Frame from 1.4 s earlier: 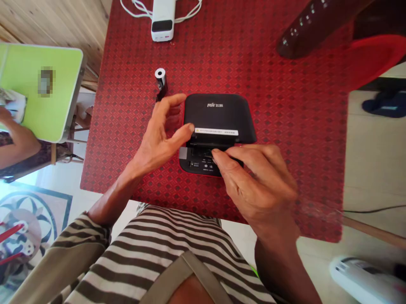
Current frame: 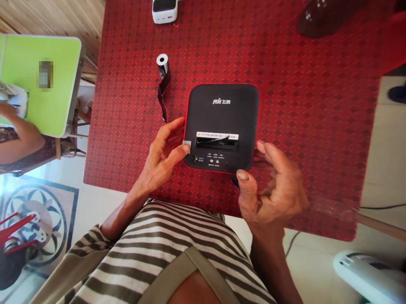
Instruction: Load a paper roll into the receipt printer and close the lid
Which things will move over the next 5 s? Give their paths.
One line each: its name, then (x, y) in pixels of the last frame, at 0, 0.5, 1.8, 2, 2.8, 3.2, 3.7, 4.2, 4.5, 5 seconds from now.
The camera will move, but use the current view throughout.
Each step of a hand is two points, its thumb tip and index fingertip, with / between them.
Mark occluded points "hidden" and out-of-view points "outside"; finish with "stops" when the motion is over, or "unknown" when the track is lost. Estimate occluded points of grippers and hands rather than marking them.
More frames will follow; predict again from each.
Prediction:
black and red receipt printer: (221, 128) (222, 127) (218, 119) (218, 118) (221, 115) (220, 117) (222, 116) (224, 115) (223, 116) (220, 115)
black marbled paper roll: hidden hidden (206, 121) (206, 120) (216, 126) outside (271, 119) (268, 121) stops
plain black paper roll: hidden hidden hidden hidden hidden hidden (251, 146) (251, 146) (252, 146) (217, 126)
left hand: (191, 146)/(188, 120) (193, 144)/(187, 121) (190, 150)/(185, 123) (190, 149)/(186, 124) (188, 147)/(185, 122) (185, 148)/(183, 121) (183, 150)/(185, 121) (184, 149)/(186, 121) (183, 151)/(185, 121) (189, 151)/(187, 123)
right hand: (235, 170)/(270, 138) (221, 172)/(269, 142) (212, 120)/(202, 121) (214, 124)/(204, 125) (228, 132)/(217, 127) (400, 81)/(402, 104) (248, 124)/(264, 118) (261, 148)/(266, 138) (240, 149)/(241, 142) (220, 137)/(203, 127)

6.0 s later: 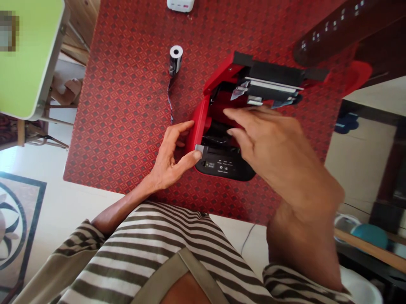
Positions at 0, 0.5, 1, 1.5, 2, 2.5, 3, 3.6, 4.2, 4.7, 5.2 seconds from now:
black and red receipt printer: (233, 122) (231, 121) (231, 120) (226, 131) (225, 132) (224, 133) (224, 132) (225, 125) (231, 120) stops
plain black paper roll: (219, 133) (223, 134) (229, 134) hidden hidden hidden hidden (225, 134) (216, 127) (220, 127) (309, 142)
left hand: (199, 155)/(195, 124) (195, 152)/(193, 123) outside/(229, 62) (210, 138)/(200, 101) (206, 136)/(201, 106) (201, 140)/(196, 119) (205, 144)/(197, 123) (202, 145)/(197, 124) (189, 146)/(186, 114) (156, 116)/(155, 87) unknown
right hand: (224, 132)/(209, 128) (230, 143)/(216, 150) (242, 152)/(231, 158) (239, 165)/(232, 165) (243, 166)/(255, 140) (240, 179)/(276, 149) (223, 179)/(256, 155) (237, 179)/(265, 154) (214, 127)/(206, 127) (219, 128)/(210, 126) (278, 146)/(298, 131)

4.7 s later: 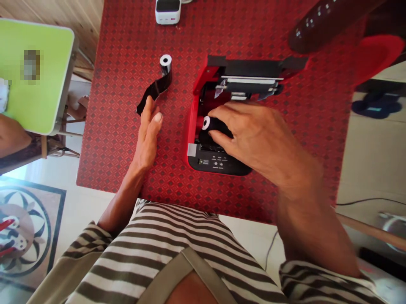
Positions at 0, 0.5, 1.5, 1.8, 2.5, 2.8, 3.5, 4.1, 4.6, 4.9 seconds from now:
black marbled paper roll: (265, 127) (265, 127) (265, 127) (262, 125) (343, 142) (288, 198) (223, 135) (222, 131) (214, 126) (216, 126)
plain black paper roll: (216, 126) (298, 131) (245, 155) (245, 155) hidden hidden hidden hidden hidden hidden
right hand: (214, 127)/(205, 125) (268, 139)/(282, 122) (256, 143)/(266, 132) (235, 131)/(247, 124) (274, 154)/(301, 132) (257, 191)/(256, 164) (222, 160)/(226, 139) (224, 137)/(215, 127) (221, 131)/(214, 134) (217, 127)/(209, 131)

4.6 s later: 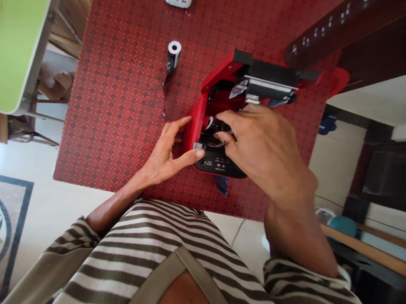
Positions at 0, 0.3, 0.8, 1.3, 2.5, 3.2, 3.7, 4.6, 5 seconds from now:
black and red receipt printer: (230, 117) (230, 116) (229, 116) (230, 116) (251, 127) (236, 132) (239, 132) (233, 132) (232, 131)
black marbled paper roll: (217, 126) (217, 126) (219, 131) (220, 133) (223, 134) hidden hidden hidden hidden
left hand: (202, 155)/(194, 120) (202, 155)/(194, 120) (201, 155)/(195, 120) (199, 152)/(193, 119) (250, 99)/(246, 68) (207, 160)/(207, 135) (206, 173)/(215, 136) (201, 148)/(191, 123) (196, 146)/(190, 122)
right hand: (223, 131)/(214, 134) (218, 127)/(209, 130) (239, 131)/(207, 125) (230, 147)/(210, 153) (238, 162)/(213, 159) (232, 165)/(213, 156) (217, 169)/(269, 131) (239, 171)/(272, 152) (238, 169)/(271, 151)

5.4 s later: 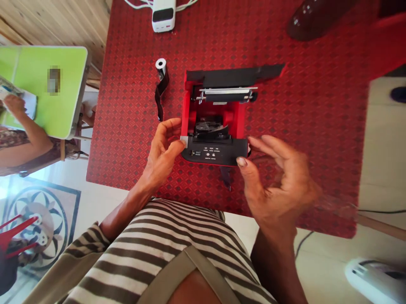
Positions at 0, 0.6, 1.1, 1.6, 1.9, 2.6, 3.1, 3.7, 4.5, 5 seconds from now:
black and red receipt printer: (216, 117) (214, 110) (212, 111) (216, 109) (216, 110) (216, 110) (219, 108) (218, 107) (214, 109) (214, 108)
black marbled paper roll: (209, 129) (209, 129) (210, 123) (230, 110) (312, 105) (251, 108) (253, 105) stops
plain black paper roll: hidden hidden hidden hidden hidden hidden (246, 149) (297, 145) (210, 122) (211, 121)
right hand: (236, 158)/(262, 131) (218, 121)/(207, 125) (210, 126)/(204, 127) (236, 123)/(234, 110) (302, 104)/(320, 109) (236, 117)/(241, 111) (240, 158)/(241, 140) (279, 154)/(274, 139) (208, 124)/(198, 122) (198, 120)/(200, 126)

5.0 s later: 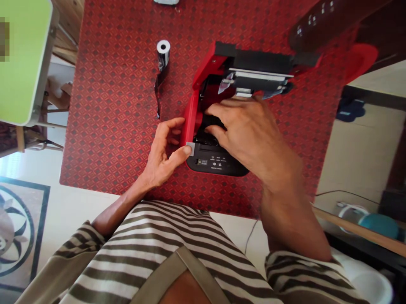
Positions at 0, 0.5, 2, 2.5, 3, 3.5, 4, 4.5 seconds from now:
black and red receipt printer: (223, 112) (223, 112) (231, 115) (228, 114) (227, 124) (221, 127) stops
plain black paper roll: (213, 123) (212, 126) (223, 128) (223, 128) hidden hidden hidden hidden
left hand: (187, 150)/(184, 122) (189, 150)/(184, 123) (204, 121)/(196, 60) (217, 63)/(220, 47) (215, 121)/(205, 85) (204, 135)/(193, 96) (205, 135)/(195, 98) (194, 149)/(194, 115)
right hand: (199, 121)/(200, 128) (212, 126)/(199, 125) (239, 135)/(225, 138) (238, 151)/(227, 155) (234, 160)/(227, 159) (250, 160)/(268, 139) (245, 161)/(257, 132) (248, 173)/(262, 149)

